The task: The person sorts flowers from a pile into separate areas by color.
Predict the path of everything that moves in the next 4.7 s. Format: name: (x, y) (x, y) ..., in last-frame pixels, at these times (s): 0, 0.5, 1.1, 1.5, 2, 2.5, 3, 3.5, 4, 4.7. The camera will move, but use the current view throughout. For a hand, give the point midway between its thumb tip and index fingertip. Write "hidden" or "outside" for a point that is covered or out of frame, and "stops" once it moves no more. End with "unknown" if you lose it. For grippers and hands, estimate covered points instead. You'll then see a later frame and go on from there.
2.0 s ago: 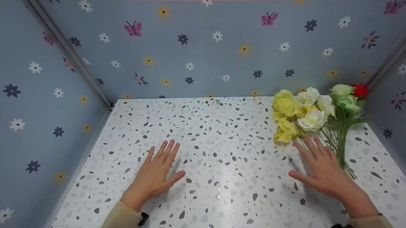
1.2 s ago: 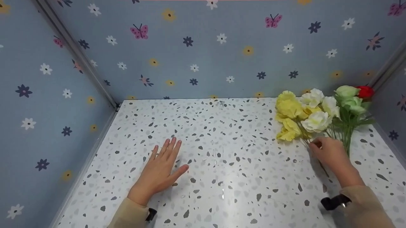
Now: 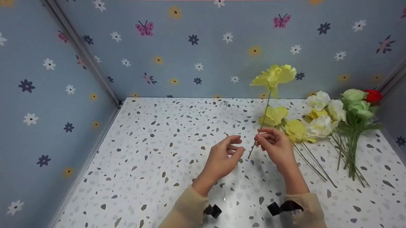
yellow flower: (271, 87) (264, 92) (260, 90) (230, 91) (144, 103) (133, 113) stops
yellow flower: (276, 119) (276, 119) (276, 119) (276, 119) (276, 119) (276, 119) (280, 120) (297, 100) (278, 101) (262, 103)
left hand: (238, 139) (242, 152) (236, 151) (195, 141) (126, 144) (112, 152) (112, 150) (159, 131) (218, 137) (242, 160)
right hand: (252, 131) (246, 133) (243, 134) (284, 133) (293, 142) (292, 148) (290, 149) (288, 133) (265, 133) (247, 139)

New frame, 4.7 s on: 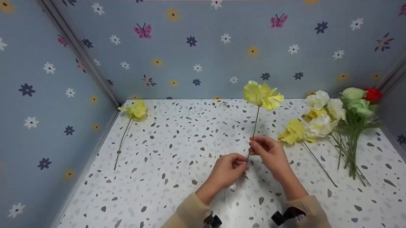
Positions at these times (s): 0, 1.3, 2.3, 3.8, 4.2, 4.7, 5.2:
yellow flower: (260, 103) (263, 106) (151, 87) (146, 109) stops
yellow flower: (297, 136) (297, 136) (297, 136) (299, 135) (303, 125) (297, 115) (265, 121)
left hand: (242, 160) (238, 160) (141, 132) (124, 147) (131, 140) (188, 135) (239, 162)
right hand: (246, 139) (244, 140) (309, 141) (301, 148) (302, 139) (284, 129) (253, 135)

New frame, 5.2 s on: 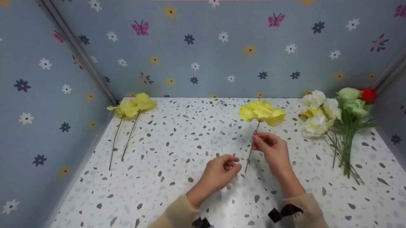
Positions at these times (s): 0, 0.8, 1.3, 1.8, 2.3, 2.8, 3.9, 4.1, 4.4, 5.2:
yellow flower: (260, 118) (254, 118) (255, 117) (255, 118) (214, 94) (137, 93) (135, 112) stops
left hand: (235, 160) (237, 164) (235, 162) (232, 160) (195, 136) (129, 127) (121, 144) (121, 143) (121, 142) (126, 140)
right hand: (249, 133) (240, 138) (240, 139) (239, 139) (276, 134) (344, 139) (348, 147) (348, 147) (348, 146) (343, 147)

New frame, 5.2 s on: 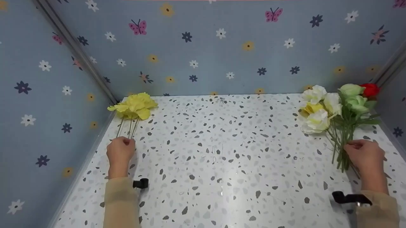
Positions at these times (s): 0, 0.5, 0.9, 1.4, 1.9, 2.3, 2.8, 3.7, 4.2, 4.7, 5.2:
pale green rose: (358, 107) (357, 107) (353, 101) (359, 81) (286, 93) (267, 100) (264, 100) (253, 92) (189, 83) (171, 105) (171, 106)
left hand: (127, 139) (129, 138) (131, 137) (145, 124) (207, 132) (238, 156) (243, 165) (231, 155) (176, 132) (160, 142) (157, 144)
right hand: (344, 141) (342, 145) (344, 142) (331, 121) (264, 133) (248, 143) (246, 143) (252, 142) (305, 129) (334, 137) (331, 141)

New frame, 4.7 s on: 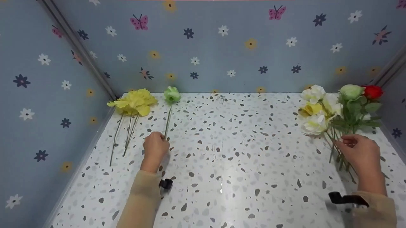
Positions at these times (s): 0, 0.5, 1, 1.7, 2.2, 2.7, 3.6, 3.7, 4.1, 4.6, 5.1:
white flower: (317, 127) (317, 127) (317, 127) (322, 117) (315, 114) (319, 110) (307, 118) (307, 117) (308, 88) (266, 101) (259, 110)
yellow flower: (311, 110) (311, 110) (311, 110) (311, 110) (297, 105) (301, 97) (303, 110) stops
left hand: (160, 139) (156, 141) (158, 142) (163, 138) (167, 136) (169, 135) (169, 135) (170, 134) (184, 124) (231, 146) (242, 162)
right hand: (333, 137) (331, 141) (332, 148) (330, 136) (318, 132) (323, 130) (329, 141) (328, 140) (313, 124) (253, 140) (244, 144)

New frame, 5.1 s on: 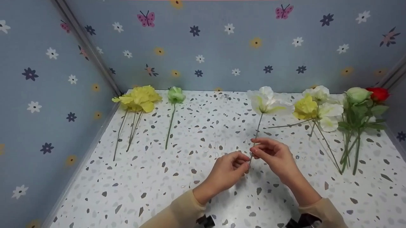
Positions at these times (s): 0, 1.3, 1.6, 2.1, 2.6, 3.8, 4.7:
white flower: (263, 108) (213, 93) (206, 102) stops
yellow flower: (308, 111) (308, 111) (308, 111) (308, 112) (312, 109) (277, 88) (277, 106)
left hand: (245, 160) (202, 129) (197, 131) (195, 135) (196, 133) (252, 157) (250, 156)
right hand: (247, 142) (313, 134) (328, 140) (322, 143) (321, 137) (254, 139) (255, 139)

